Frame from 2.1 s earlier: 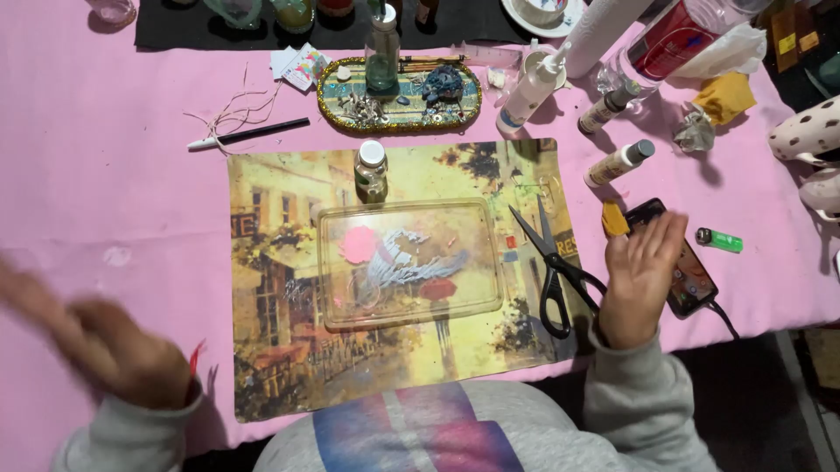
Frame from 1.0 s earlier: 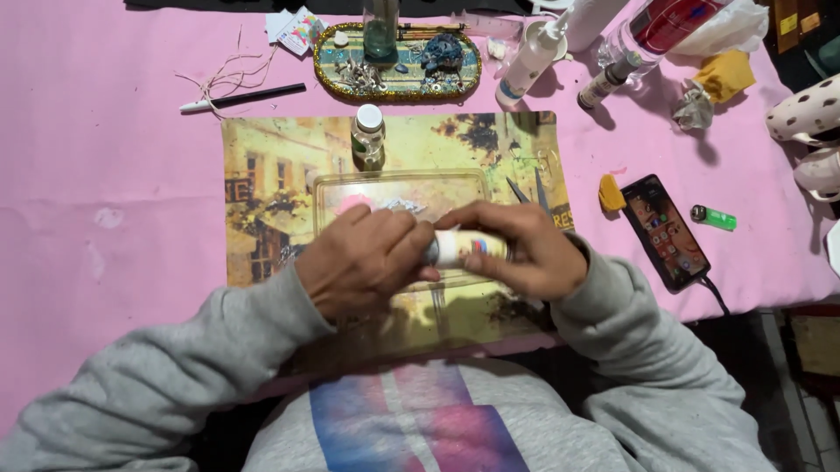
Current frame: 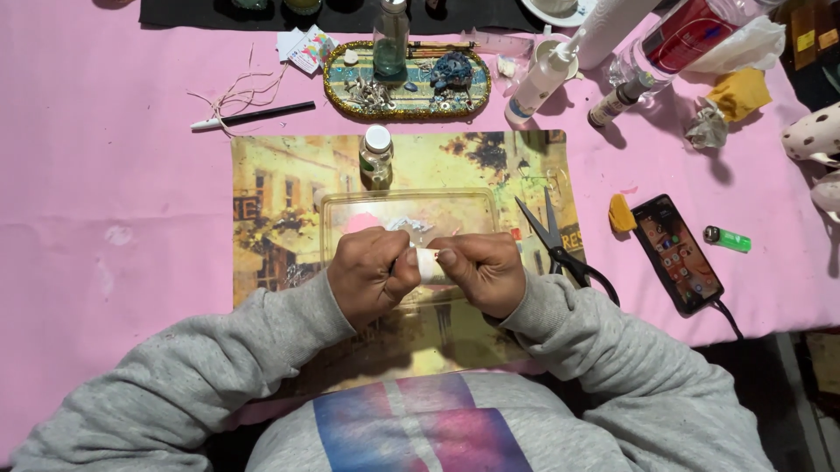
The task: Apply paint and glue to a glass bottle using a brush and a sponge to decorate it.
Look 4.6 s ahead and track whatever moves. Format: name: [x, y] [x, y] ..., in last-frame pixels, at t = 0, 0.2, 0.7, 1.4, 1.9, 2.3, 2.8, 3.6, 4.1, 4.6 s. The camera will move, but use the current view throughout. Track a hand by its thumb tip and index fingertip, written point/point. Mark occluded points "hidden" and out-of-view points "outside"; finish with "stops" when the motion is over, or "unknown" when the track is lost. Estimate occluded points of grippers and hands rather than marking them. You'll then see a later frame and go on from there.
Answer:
white paint bottle: [446, 265] [439, 255] [441, 261] [447, 261] [446, 261] [449, 265] [448, 264] [449, 258] [460, 228] [497, 175]
gray paint bottle cap: hidden hidden hidden [411, 259] [413, 259] [415, 264] [408, 263] [412, 257] [431, 292] [448, 323]
left hand: [414, 258]/[393, 264] [407, 230]/[412, 257] [410, 265]/[389, 262] [421, 267]/[403, 239] [428, 279]/[402, 251] [413, 247]/[408, 281] [412, 255]/[396, 274] [421, 270]/[401, 247] [370, 234]/[371, 234] [459, 344]/[455, 300]
right hand: [442, 257]/[430, 252] [434, 260]/[431, 236] [436, 255]/[425, 246] [444, 252]/[430, 247] [445, 251]/[429, 251] [445, 258]/[435, 245] [450, 257]/[436, 251] [448, 242]/[429, 250] [480, 214]/[457, 215] [502, 182]/[503, 153]

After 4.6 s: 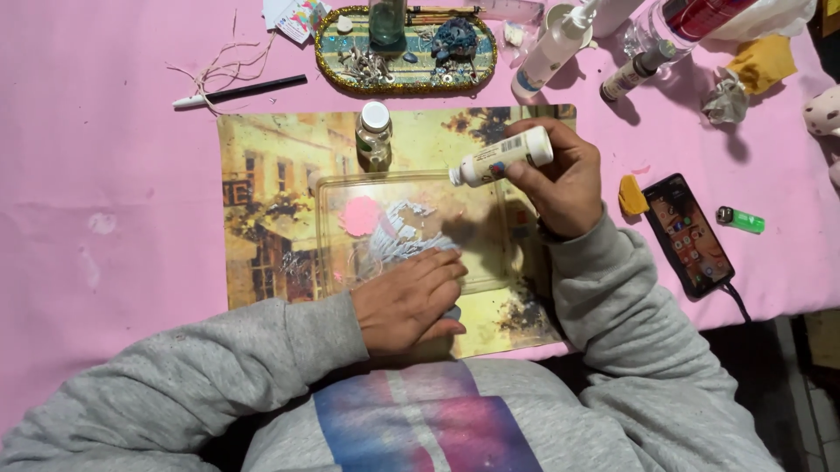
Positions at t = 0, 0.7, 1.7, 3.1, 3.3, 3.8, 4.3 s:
white paint bottle: [505, 156] [489, 169] [482, 177] [496, 171] [499, 172] [497, 192] [495, 188]
gray paint bottle cap: [450, 313] [446, 303] [447, 299] [446, 296] stops
left hand: [461, 333]/[458, 288] [454, 319]/[440, 281] [454, 316]/[446, 272] [454, 310]/[446, 266] stops
right hand: [511, 165]/[513, 132] [480, 175]/[494, 148] [480, 183]/[487, 160] [488, 169]/[507, 154] [486, 177]/[509, 153] [486, 201]/[499, 177] [490, 193]/[505, 172]

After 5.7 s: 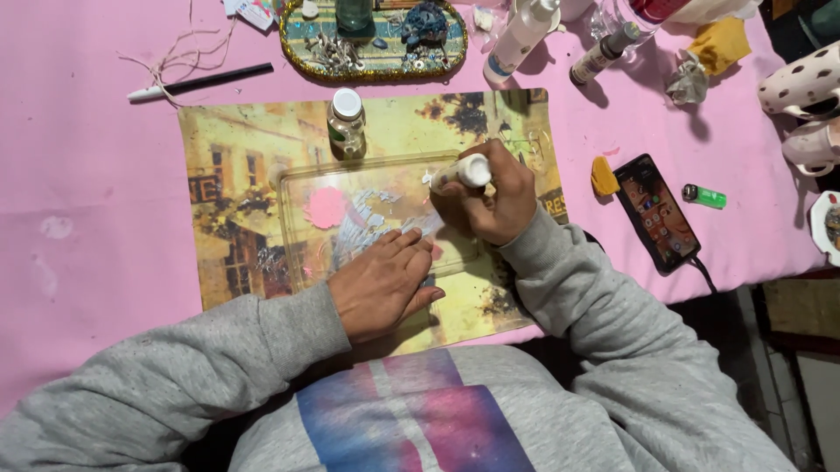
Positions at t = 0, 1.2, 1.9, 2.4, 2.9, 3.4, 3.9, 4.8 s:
right hand: [455, 180]/[469, 158] [437, 194]/[456, 169] [435, 197]/[452, 174] [438, 197]/[456, 171] [443, 191]/[462, 166] [436, 195]/[465, 170] [443, 191]/[468, 167] [451, 188]/[466, 162]

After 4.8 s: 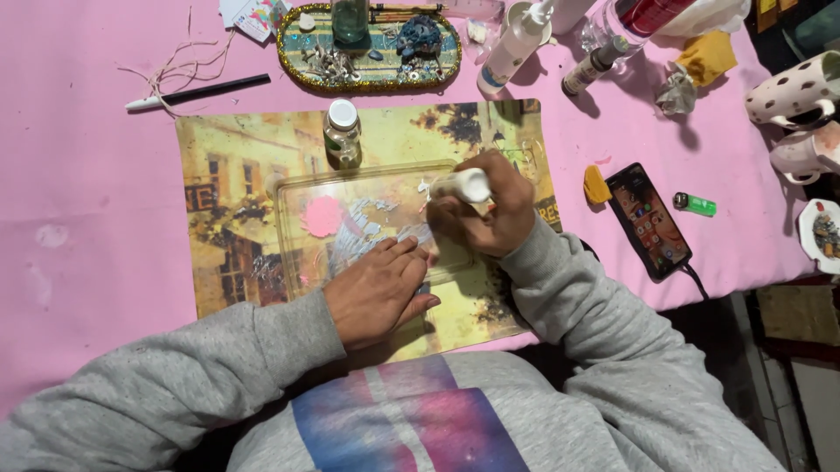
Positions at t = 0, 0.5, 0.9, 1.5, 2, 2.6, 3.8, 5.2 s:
white paint bottle: [462, 186] [469, 159] [470, 161] [474, 158] [460, 184] [443, 196] [460, 181] [460, 212]
right hand: [448, 197]/[463, 171] [466, 148]/[476, 152] [469, 147]/[477, 152] [475, 148]/[484, 144] [444, 197]/[461, 167] [436, 210]/[439, 185] [444, 195]/[459, 166] [449, 215]/[463, 194]

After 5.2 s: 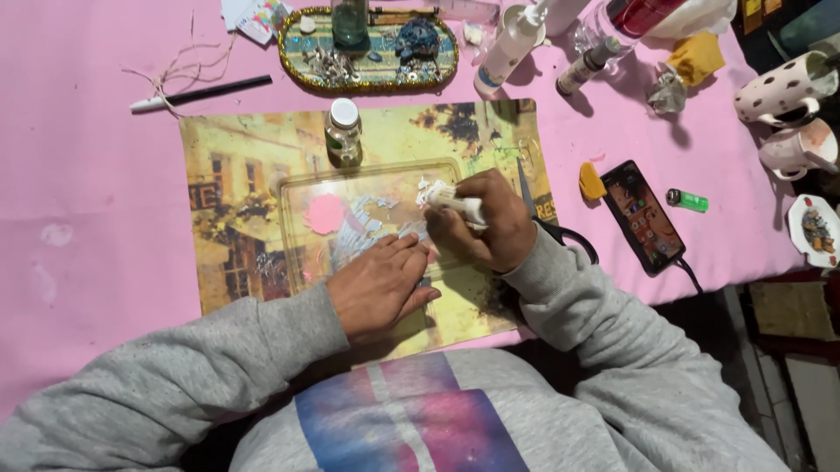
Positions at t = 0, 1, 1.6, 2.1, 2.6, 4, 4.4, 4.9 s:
white paint bottle: [459, 208] [495, 183] [485, 193] [477, 206] [500, 211] [463, 256] stops
gray paint bottle cap: [424, 282] [418, 266] [417, 265] [417, 265] [414, 243] stops
left hand: [433, 295]/[422, 254] [431, 282]/[420, 259] [428, 279]/[412, 261] [429, 279]/[408, 261] [427, 260]/[412, 241] [421, 265]/[421, 225] [419, 258]/[425, 234] [417, 266]/[418, 233]
right hand: [449, 211]/[462, 190] [520, 165]/[504, 172] [488, 186]/[492, 180] [466, 219]/[469, 194] [525, 217]/[516, 195] [483, 272]/[484, 237] [453, 287]/[475, 231] [456, 273]/[455, 231]

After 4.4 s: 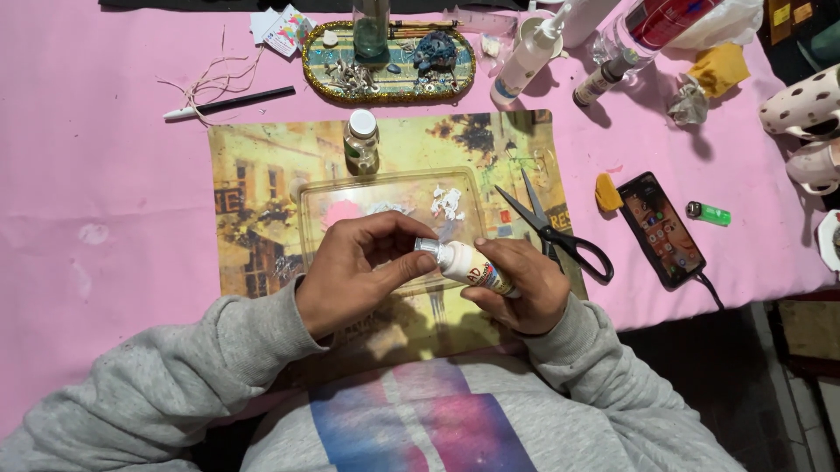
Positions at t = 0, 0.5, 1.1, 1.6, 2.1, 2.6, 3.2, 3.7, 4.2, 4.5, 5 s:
white paint bottle: [475, 269] [472, 267] [474, 271] [469, 289] [462, 288] [463, 295] [466, 310] [468, 299] [574, 224] [653, 150] [617, 134]
gray paint bottle cap: [427, 249] [427, 255] [432, 258] [441, 274] [436, 273] [434, 282] [437, 301] [436, 291] [573, 217] [682, 132] [646, 116]
left hand: [429, 266]/[436, 243] [427, 273]/[427, 241] [434, 287]/[432, 239] [410, 289]/[449, 264] [422, 285]/[438, 256] [425, 299]/[435, 267] [422, 308]/[444, 283] [432, 318]/[441, 272] [438, 325]/[433, 218] [434, 310]/[441, 271] [428, 317]/[417, 300]
right hand: [463, 295]/[484, 241] [466, 282]/[465, 240] [494, 256]/[458, 263] [483, 272]/[434, 277] [482, 274]/[436, 286] [478, 269]/[431, 297] [469, 276]/[436, 307] [455, 323]/[452, 277] [565, 244]/[574, 207] [631, 161]/[657, 141] [598, 156]/[621, 133]

